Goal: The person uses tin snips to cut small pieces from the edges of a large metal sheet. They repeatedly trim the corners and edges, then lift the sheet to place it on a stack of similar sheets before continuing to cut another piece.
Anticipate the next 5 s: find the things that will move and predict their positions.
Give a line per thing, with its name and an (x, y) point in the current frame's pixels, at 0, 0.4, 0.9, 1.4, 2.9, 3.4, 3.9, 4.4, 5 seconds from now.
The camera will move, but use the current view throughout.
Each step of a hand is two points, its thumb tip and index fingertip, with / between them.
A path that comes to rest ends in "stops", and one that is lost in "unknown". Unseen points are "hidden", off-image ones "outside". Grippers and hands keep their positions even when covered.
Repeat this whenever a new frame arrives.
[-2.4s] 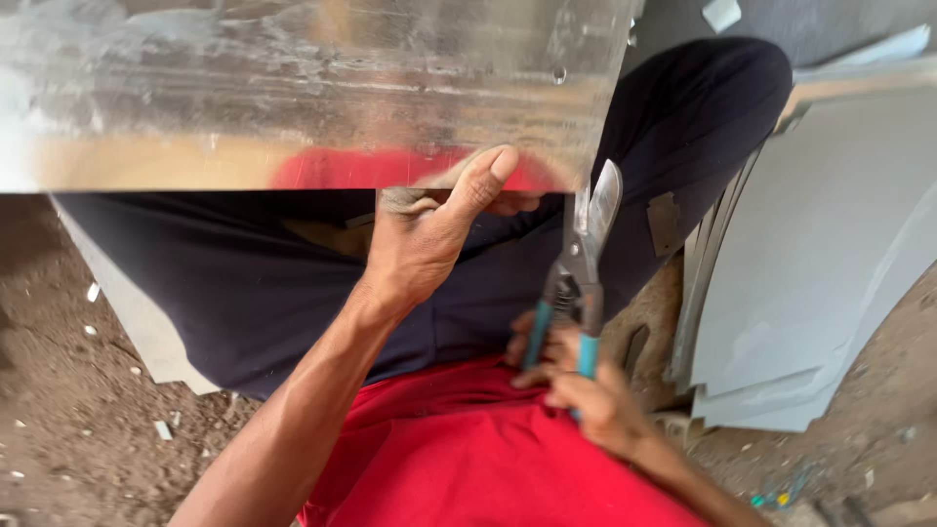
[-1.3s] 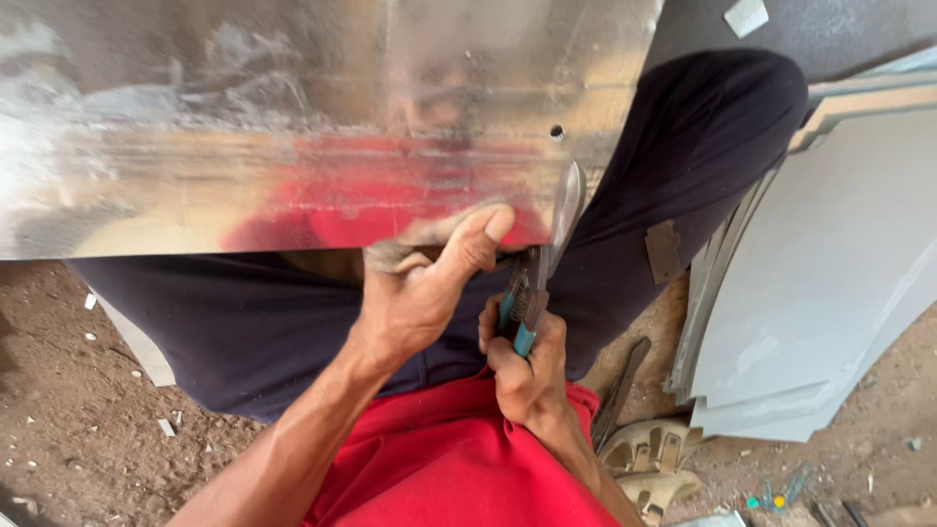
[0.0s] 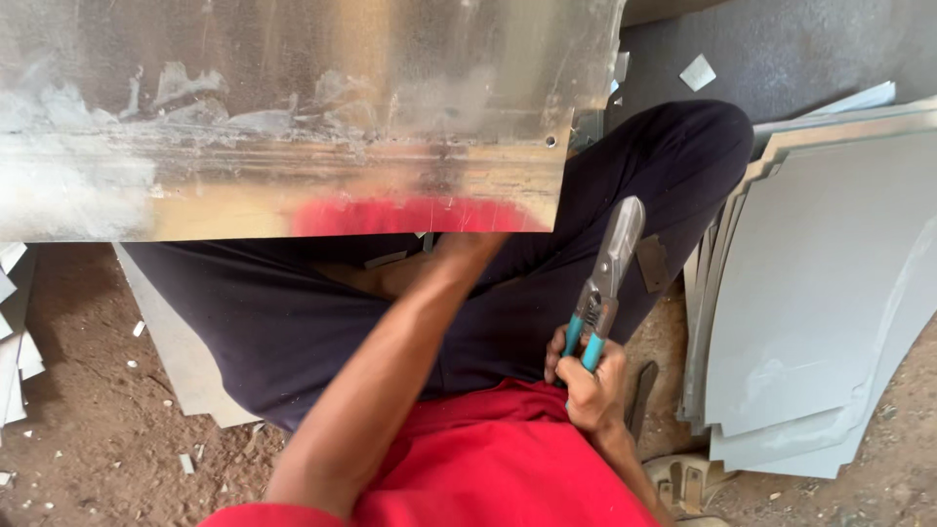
tin snips with teal handles: (602, 290) (624, 296) (597, 252) (576, 304) (482, 239) (563, 273) (552, 253) (549, 261) (565, 246)
large shiny metal sheet: (300, 110) (390, 83) (433, 111) (375, 129) (278, 174) (219, 157) (339, 144) (305, 160) (320, 145)
left hand: (552, 210)/(545, 160) (530, 197)/(534, 196) (622, 196)/(615, 177) (552, 210)/(555, 197) (329, 284)/(315, 272) (406, 213)/(424, 207) (525, 185)/(533, 168) (461, 194)/(475, 184) (490, 175)/(494, 161)
right hand: (566, 357)/(553, 346) (581, 369)/(556, 324) (555, 333)/(540, 325) (553, 376)/(536, 352) (536, 283)/(542, 269) (562, 360)/(536, 330) (534, 336)/(518, 319) (561, 347)/(546, 316) (544, 334)/(522, 299)

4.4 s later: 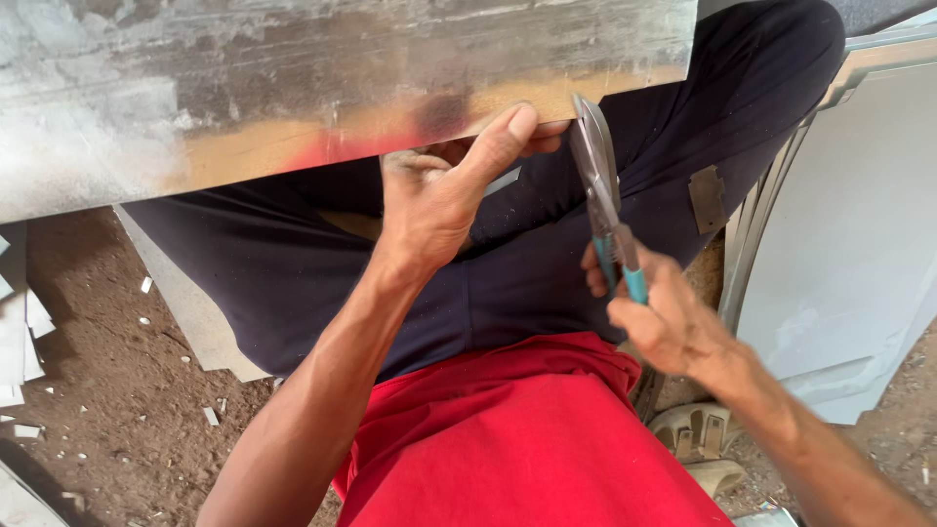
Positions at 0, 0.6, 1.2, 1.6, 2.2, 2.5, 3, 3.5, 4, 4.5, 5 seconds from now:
tin snips with teal handles: (606, 209) (632, 192) (660, 172) (652, 184) (596, 218) (578, 174) (638, 244) (642, 239) (602, 235) (547, 178) (562, 167)
large shiny metal sheet: (315, 81) (333, 61) (339, 61) (336, 65) (327, 56) (324, 59) (315, 42) (282, 38) (228, 55) (226, 86) (241, 106)
left hand: (516, 126)/(529, 113) (554, 100)/(554, 81) (552, 99)/(551, 80) (550, 105)/(552, 83) (573, 96)/(574, 73) (573, 103)/(571, 74) (627, 106)/(614, 90) (579, 132)/(563, 100) (293, 144)/(328, 139) (307, 138)/(360, 115) (323, 144)/(360, 112)
right hand: (618, 310)/(598, 273) (603, 296)/(574, 255) (640, 251)/(625, 235) (681, 276)/(655, 249) (571, 322)/(546, 262) (539, 297)/(528, 274) (644, 306)/(640, 302) (635, 315)/(627, 314) (615, 316)/(587, 292) (587, 272)/(558, 239) (622, 247)/(608, 231)

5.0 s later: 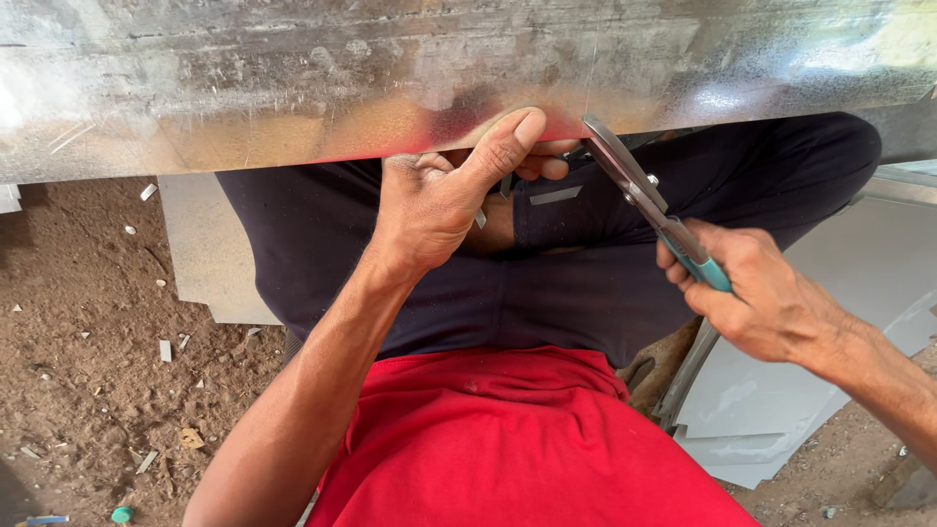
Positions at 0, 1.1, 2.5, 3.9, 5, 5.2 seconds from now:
tin snips with teal handles: (654, 209) (694, 208) (568, 251) (538, 226) (595, 318) (595, 318)
large shiny metal sheet: (439, 73) (418, 46) (252, 140) (268, 167) (239, 101) (239, 101)
left hand: (523, 134)/(534, 112) (683, 78)/(662, 66) (355, 156)/(374, 140) (491, 162)/(495, 136) (541, 143)/(513, 86) (536, 200)/(530, 149)
right hand: (697, 293)/(681, 276) (693, 224)/(697, 223) (581, 320)/(564, 308) (532, 333)/(521, 320) (584, 239)/(601, 209) (501, 199)/(506, 170)

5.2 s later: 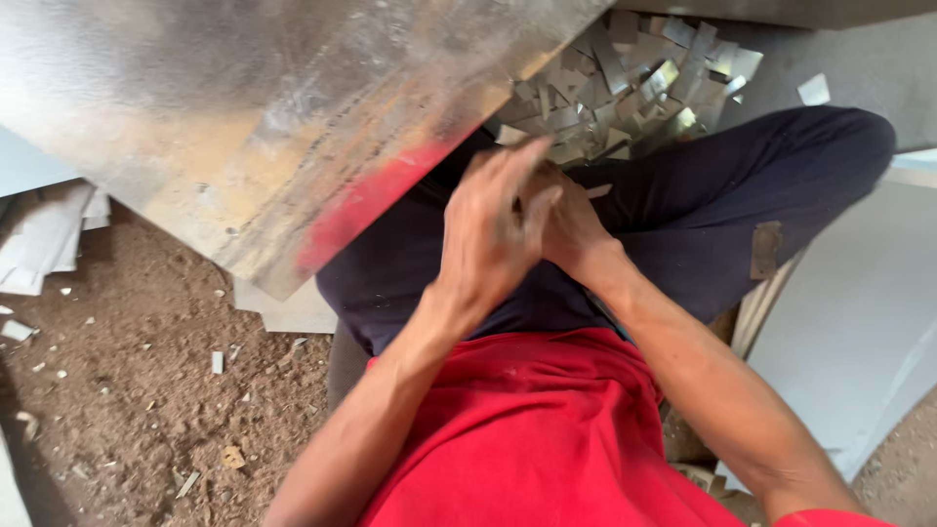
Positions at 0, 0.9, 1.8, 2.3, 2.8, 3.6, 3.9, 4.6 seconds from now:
tin snips with teal handles: (603, 310) (603, 310) (603, 310) (603, 310) (603, 310) (644, 392) (704, 317) (688, 283)
large shiny metal sheet: (271, 110) (417, 85) (454, 37) (472, 24) (450, 33) (592, 60) (632, 65) (677, 88)
left hand: (544, 194)/(536, 143) (460, 223)/(448, 246) (611, 165)/(599, 139) (577, 165)/(575, 180) (583, 156)/(578, 180) (716, 194)/(699, 192) (756, 187)/(739, 184) (758, 197)/(752, 193)
right hand: (512, 201)/(515, 174) (731, 203)/(765, 193) (771, 139)/(749, 130) (797, 182)/(771, 153) (700, 226)/(674, 207) (678, 405)/(672, 386) (697, 394)/(673, 360) (702, 351)/(680, 340)

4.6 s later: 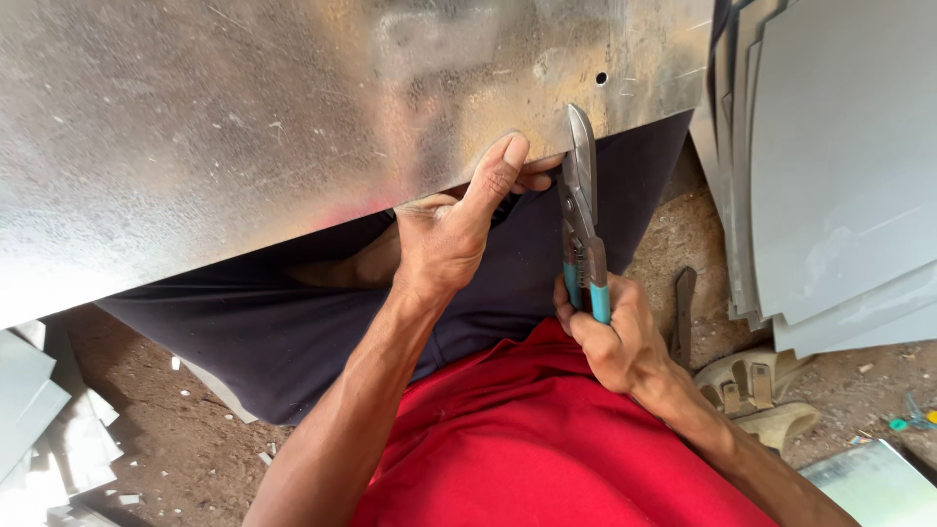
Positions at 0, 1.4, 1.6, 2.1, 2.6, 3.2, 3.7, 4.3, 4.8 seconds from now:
tin snips with teal handles: (583, 227) (355, 291) (320, 304) (295, 310) (392, 299) (474, 226) (333, 301) (249, 285) (388, 239)
large shiny metal sheet: (315, 110) (29, 319) (6, 310) outside outside outside outside outside (14, 260)
small rectangular metal offcut: hidden hidden hidden (173, 362) (106, 394) (182, 360) hidden hidden hidden
left hand: (514, 152)/(529, 139) (183, 371)/(200, 360) (186, 372)/(205, 366) (187, 384)/(201, 383) (122, 388)/(74, 393) (177, 367)/(165, 363) (54, 463)/(63, 434) (65, 464)/(55, 421) (153, 286)/(174, 278)
right hand: (582, 318)/(566, 309) (403, 348)/(397, 336) (373, 366)/(361, 348) (336, 369)/(337, 350) (432, 351)/(430, 341) (509, 298)/(492, 296) (386, 338)/(361, 322) (304, 310)/(295, 297) (416, 319)/(391, 290)

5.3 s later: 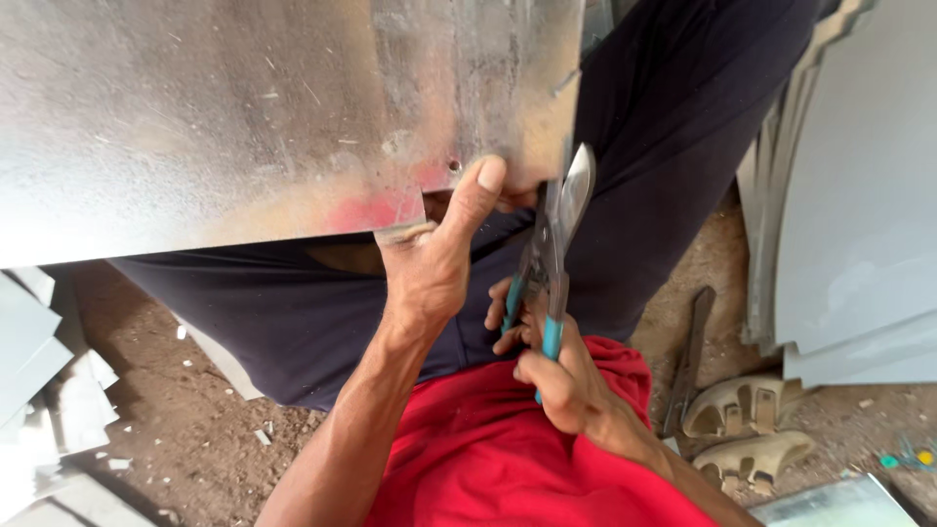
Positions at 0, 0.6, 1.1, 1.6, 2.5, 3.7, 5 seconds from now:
tin snips with teal handles: (549, 256) (522, 247) (498, 252) (407, 247) (520, 329) (439, 392) (439, 392)
large shiny metal sheet: (293, 117) (282, 130) (150, 172) (79, 265) (119, 244) (398, 12) (331, 154)
left hand: (494, 172)/(509, 170) (472, 179)/(482, 169) (399, 205)/(399, 185) (206, 311)/(210, 288) (295, 280)/(282, 270) outside (613, 303)/(651, 221)
right hand: (524, 361)/(493, 292) (494, 327)/(473, 301) (445, 340)/(432, 330) (467, 311)/(446, 291) (565, 413)/(599, 389) (437, 306)/(429, 323) (584, 286)/(581, 263)

